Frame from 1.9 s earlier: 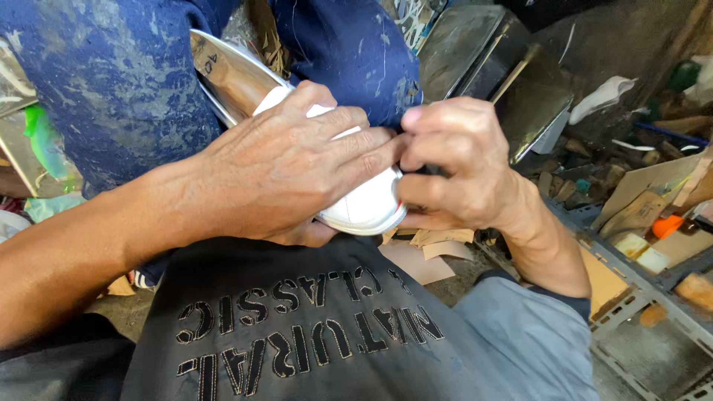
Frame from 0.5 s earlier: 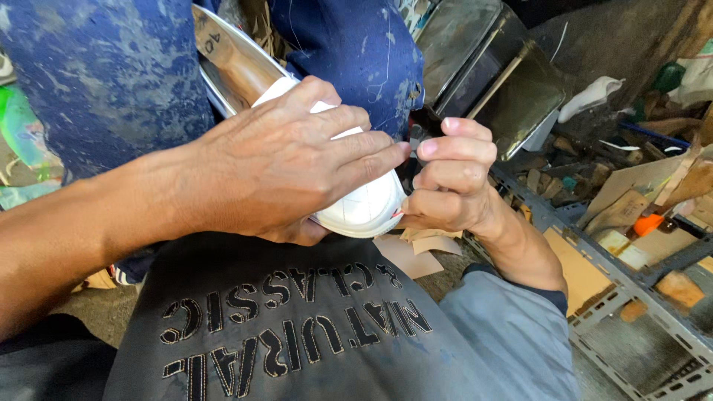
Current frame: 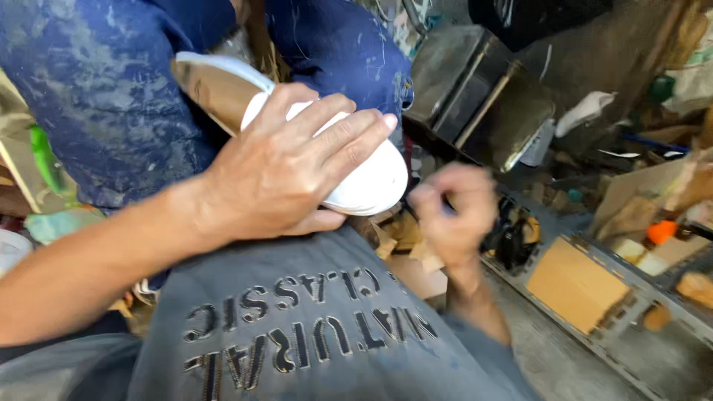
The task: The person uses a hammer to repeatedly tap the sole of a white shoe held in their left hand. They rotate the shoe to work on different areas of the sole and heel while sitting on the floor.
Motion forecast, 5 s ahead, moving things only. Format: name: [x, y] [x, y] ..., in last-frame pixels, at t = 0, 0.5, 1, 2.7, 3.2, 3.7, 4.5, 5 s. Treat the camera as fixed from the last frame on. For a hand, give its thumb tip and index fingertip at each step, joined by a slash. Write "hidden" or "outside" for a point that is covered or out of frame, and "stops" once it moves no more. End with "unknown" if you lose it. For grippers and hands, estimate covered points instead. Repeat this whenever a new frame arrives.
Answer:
white shoe on a wooden last: [295, 134] [292, 93] [287, 94] [323, 103] hidden hidden [345, 111] [341, 105]
cobbler's hammer with wooden handle: hidden [478, 209] [463, 198] [453, 175] [431, 197] [430, 194] [455, 174] [432, 184]
left hand: [337, 224]/[385, 125] [356, 140]/[374, 71] [355, 135]/[378, 73] [302, 85]/[268, 70] unknown
right hand: [424, 187]/[433, 190] [473, 205]/[462, 198] [415, 177]/[433, 149] [427, 170]/[418, 152] [396, 172]/[417, 145] [392, 170]/[413, 148] [403, 169]/[407, 149] [385, 163]/[397, 143]

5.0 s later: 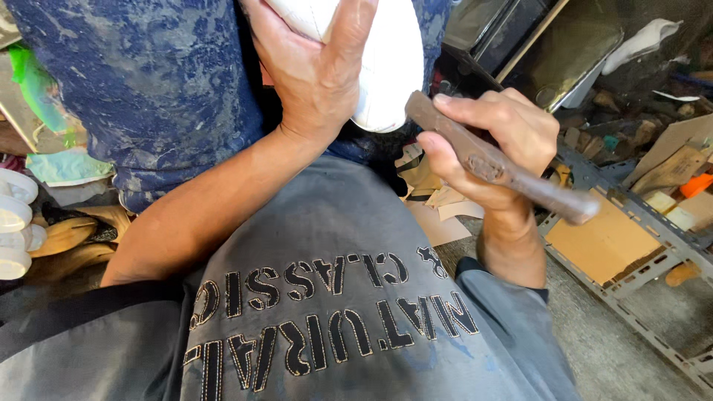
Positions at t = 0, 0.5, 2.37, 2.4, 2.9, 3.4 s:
white shoe on a wooden last: [368, 45] [360, 37] [346, 75] [343, 78] [343, 76] [338, 47]
cobbler's hammer with wooden handle: [490, 165] [483, 154] outside outside [499, 120] [552, 123]
left hand: outside [334, 13]/outside [340, 143]/[326, 74] [338, 143]/[326, 75] [332, 136]/[328, 88] [308, 117]/[305, 71]
right hand: [426, 133]/[445, 104] [413, 141]/[425, 107] outside outside [490, 155]/[455, 136] [500, 159]/[485, 133]

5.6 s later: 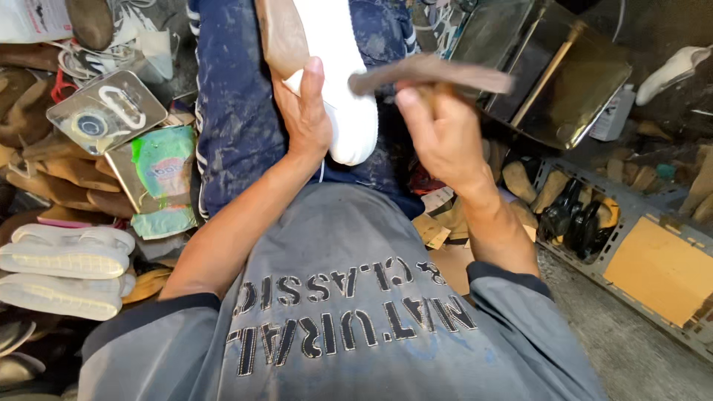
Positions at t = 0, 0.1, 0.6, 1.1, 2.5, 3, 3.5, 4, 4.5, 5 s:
white shoe on a wooden last: [329, 58] [332, 76] [335, 69] [344, 61] [342, 61] [347, 50] [347, 86] [352, 95] [348, 105] [342, 103]
cobbler's hammer with wooden handle: [432, 74] [517, 64] [520, 92] [522, 140] [569, 39] [512, 70] [546, 62] [601, 19] [617, 0] [469, 102]
left hand: [314, 68]/[290, 40] [313, 67]/[288, 39] [310, 48]/[291, 34] [306, 38]/[294, 29] [384, 106]/[363, 25] [384, 91]/[365, 11] [404, 45]/outside [366, 133]/[329, 26] [364, 136]/[325, 38] [343, 155]/[304, 77]
right hand: [419, 94]/[413, 116] [463, 85]/[437, 126] [474, 115]/[465, 113] [475, 142]/[471, 137] [495, 67]/[497, 61] [482, 89]/[479, 74] [504, 90]/[488, 96] outside [520, 36]/[490, 86] [435, 118]/[426, 145]

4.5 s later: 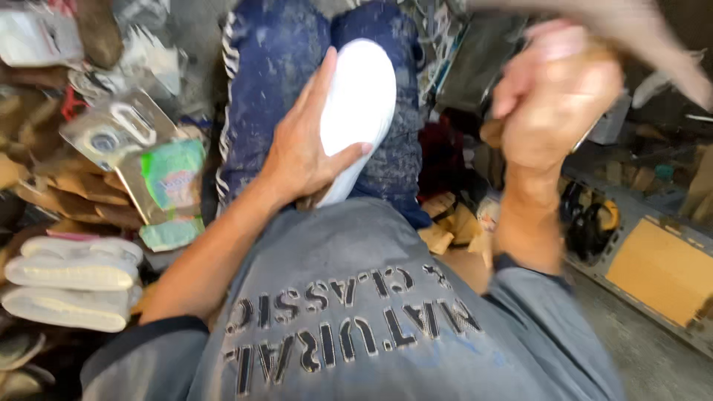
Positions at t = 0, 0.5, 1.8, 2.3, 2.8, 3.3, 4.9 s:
white shoe on a wooden last: [353, 117] [347, 114] [334, 108] [346, 108] [336, 99] [347, 78] [346, 75]
cobbler's hammer with wooden handle: [607, 20] [470, 112] [509, 29] [471, 62] [443, 86] [441, 13] [494, 77]
left hand: [369, 146]/[330, 54] [349, 165]/[309, 90] [342, 164]/[297, 110] [348, 167]/[304, 110] [353, 161]/[304, 102] [345, 115]/[303, 72] [335, 100]/[320, 78]
right hand: [517, 53]/[489, 98] [437, 128]/[429, 154] [455, 50]/[430, 97] unknown

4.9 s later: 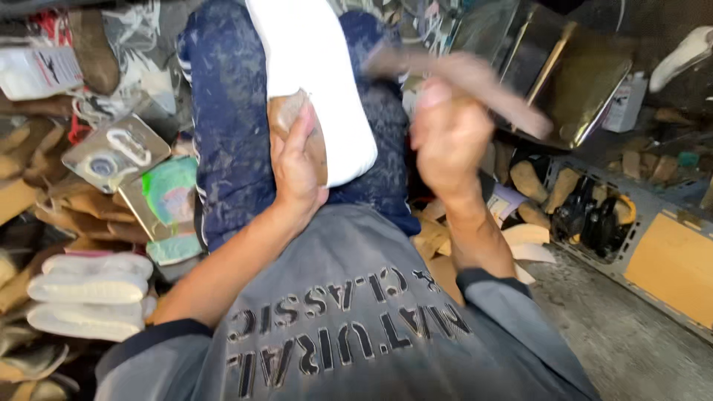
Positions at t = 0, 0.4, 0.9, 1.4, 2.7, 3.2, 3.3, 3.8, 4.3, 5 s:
white shoe on a wooden last: [317, 84] [321, 75] [324, 82] [325, 72] [315, 77] [330, 87] [333, 82] [340, 68] [296, 55] [310, 64]
cobbler's hammer with wooden handle: [462, 78] [416, 110] [405, 137] [394, 139] [402, 170] [559, 89] [434, 100] [527, 108] [441, 129] [578, 138]
left hand: [305, 109]/[294, 87] [306, 89]/[299, 66] [301, 83]/[281, 66] [302, 76]/[276, 55] [272, 73]/[296, 60] [343, 129]/[315, 80] [348, 129]/[322, 81] [342, 107]/[313, 59] [287, 89]/[257, 41] [225, 54]/[228, 35]
right hand: [427, 101]/[414, 101] [413, 137]/[402, 141] [394, 154]/[387, 145] [392, 144]/[371, 127] [401, 161]/[417, 146] [496, 116]/[483, 107] [462, 124]/[441, 113] [461, 123]/[456, 115] [421, 138]/[422, 128] [527, 170]/[487, 157]

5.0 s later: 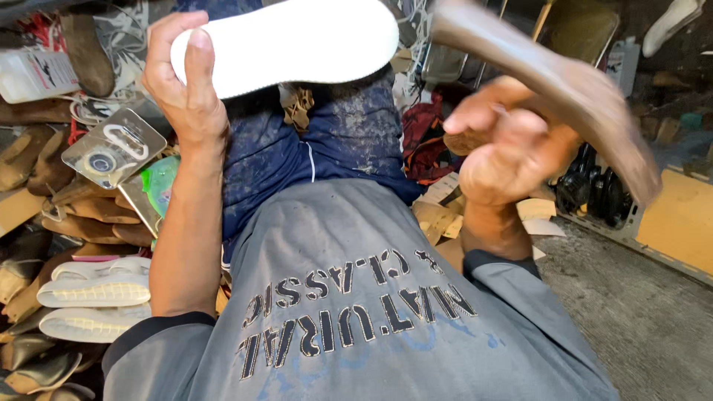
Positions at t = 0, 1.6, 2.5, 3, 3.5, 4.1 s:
white shoe on a wooden last: [287, 47] [270, 67] [278, 56] [271, 57] [257, 42] [323, 149]
cobbler's hammer with wooden handle: [557, 89] [293, 89] [488, 100] [504, 53] [316, 57] [538, 147]
left hand: [201, 42]/[205, 25] [143, 83]/[223, 41] [128, 72]/[212, 43] [128, 69]/[206, 32] [129, 61]/[199, 23] [311, 197]/[309, 141]
right hand: [509, 126]/[470, 122] [295, 114]/[306, 98] [430, 106]/[419, 115] [439, 71]/[427, 90] [288, 85]/[285, 74] [612, 268]/[572, 125]

